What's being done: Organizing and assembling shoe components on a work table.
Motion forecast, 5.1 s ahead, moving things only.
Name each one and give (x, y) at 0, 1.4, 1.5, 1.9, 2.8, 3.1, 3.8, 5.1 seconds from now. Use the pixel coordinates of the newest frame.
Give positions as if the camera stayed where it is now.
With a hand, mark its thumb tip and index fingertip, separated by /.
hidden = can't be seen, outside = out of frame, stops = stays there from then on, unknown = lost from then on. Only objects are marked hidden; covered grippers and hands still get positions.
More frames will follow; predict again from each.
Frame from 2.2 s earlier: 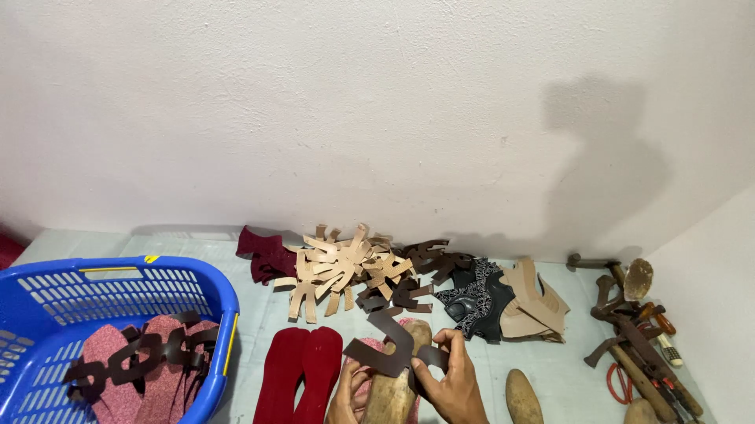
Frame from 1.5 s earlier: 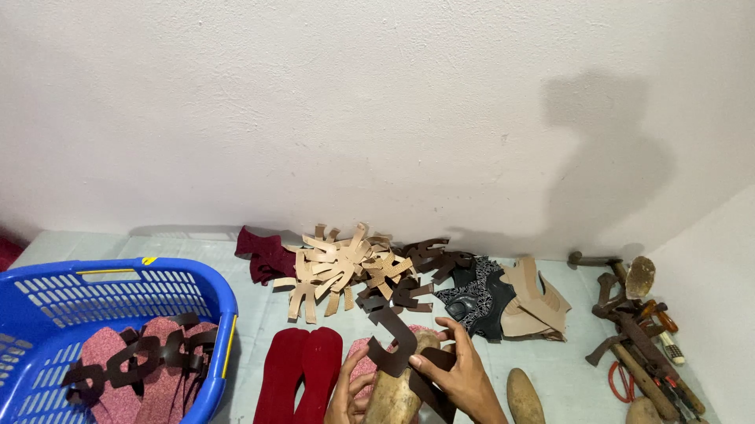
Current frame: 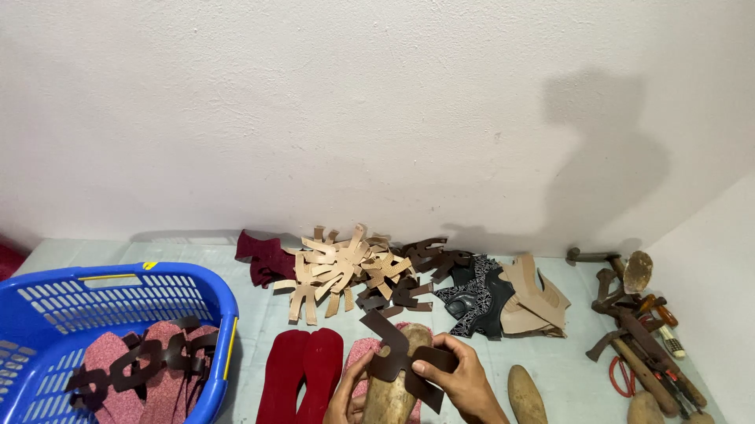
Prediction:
wooden shoe last: (390, 398) (414, 371) (413, 372) (413, 377) (409, 373) (402, 378) (392, 387) (388, 400)
dark brown leather sandal strap: (398, 356) (400, 394) (399, 397) (400, 402) (419, 392) (425, 389) (414, 403) (404, 378)
pink speckled insole: hidden hidden (416, 353) (415, 360) (411, 357) (404, 363) (393, 372) hidden
left hand: (379, 402)/(367, 348) (373, 363)/(369, 367) (374, 366)/(370, 366) (375, 369)/(378, 363) (398, 378)/(393, 363) (404, 388)/(396, 367) (395, 403)/(392, 373) (379, 360)/(378, 357)
right hand: (415, 364)/(422, 353) (422, 388)/(431, 367) (423, 390)/(431, 370) (427, 399)/(432, 376) (419, 390)/(427, 370) (412, 399)/(421, 371) (439, 370)/(435, 370) (397, 414)/(409, 346)

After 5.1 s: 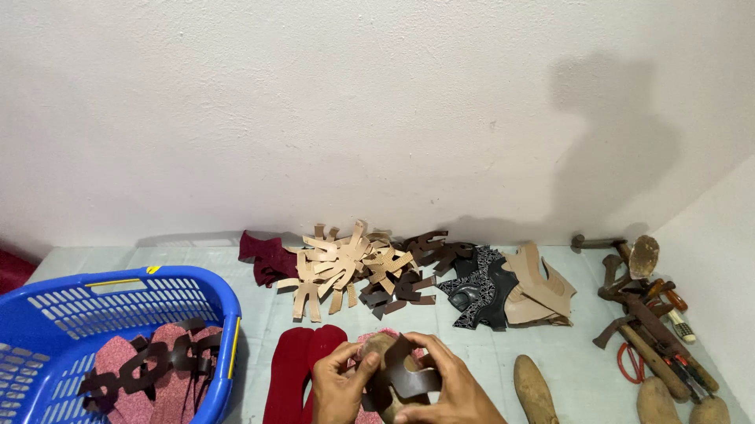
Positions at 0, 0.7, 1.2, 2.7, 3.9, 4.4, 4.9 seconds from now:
wooden shoe last: (387, 395) (375, 410) (376, 415) (380, 418) (387, 378) (371, 315) (355, 307)
dark brown leather sandal strap: (402, 372) (377, 374) (381, 381) (380, 397) (350, 347) (344, 356) (344, 361)
left hand: (377, 356)/(378, 352) (365, 344)/(373, 350) (387, 351)/(384, 357) (379, 365)/(376, 369) (336, 324)/(347, 332) (319, 325)/(335, 323) (327, 327)/(342, 325)
right hand: (396, 408)/(406, 340) (371, 386)/(385, 345) (375, 389)/(404, 332) (404, 391)/(393, 381) (416, 371)/(421, 343) (383, 392)/(396, 366) (376, 369)/(381, 370)

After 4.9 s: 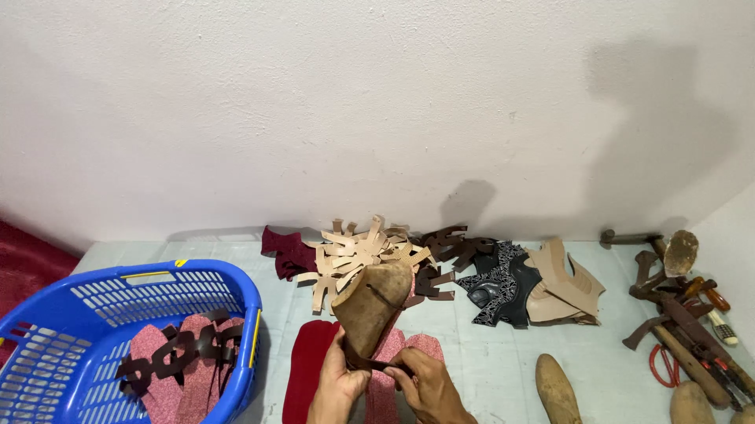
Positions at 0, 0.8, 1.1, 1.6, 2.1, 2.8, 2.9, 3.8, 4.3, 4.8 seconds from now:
wooden shoe last: (372, 306) (395, 328) (405, 339) (385, 391) (389, 393) outside outside outside (522, 414) (523, 384)
dark brown leather sandal strap: (360, 360) (369, 375) (357, 350) (353, 349) (342, 347) (339, 401) (348, 420) outside (423, 417) (466, 393)
pink speckled insole: hidden (417, 345) hidden hidden hidden hidden hidden outside outside (477, 421)
left hand: (344, 326)/(359, 324) (354, 332)/(374, 337) (342, 327)/(357, 327) (336, 324)/(347, 331) (324, 324)/(335, 328) (332, 370)/(334, 377) (339, 390)/(337, 396) (358, 403)/(355, 408) (419, 382)/(408, 381) (464, 361)/(454, 366)
right hand: (390, 369)/(395, 370) (403, 360)/(407, 350) (400, 380)/(412, 365) (442, 383)/(422, 377) (441, 402)/(432, 379) outside outside outside outside (514, 412)/(539, 401)

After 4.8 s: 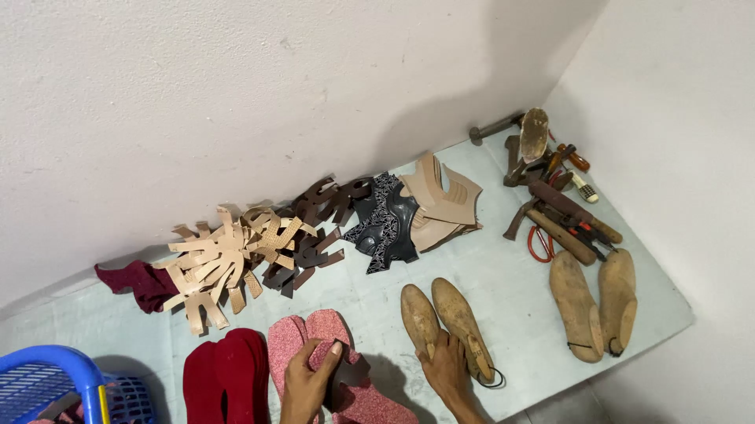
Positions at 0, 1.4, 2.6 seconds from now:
wooden shoe last: (421, 324) (411, 371) hidden
dark brown leather sandal strap: (349, 376) outside outside
pink speckled insole: (365, 399) outside outside
left hand: (338, 345)/(336, 350) (256, 417)/outside outside
right hand: (418, 354)/(438, 333) outside/(323, 405) outside

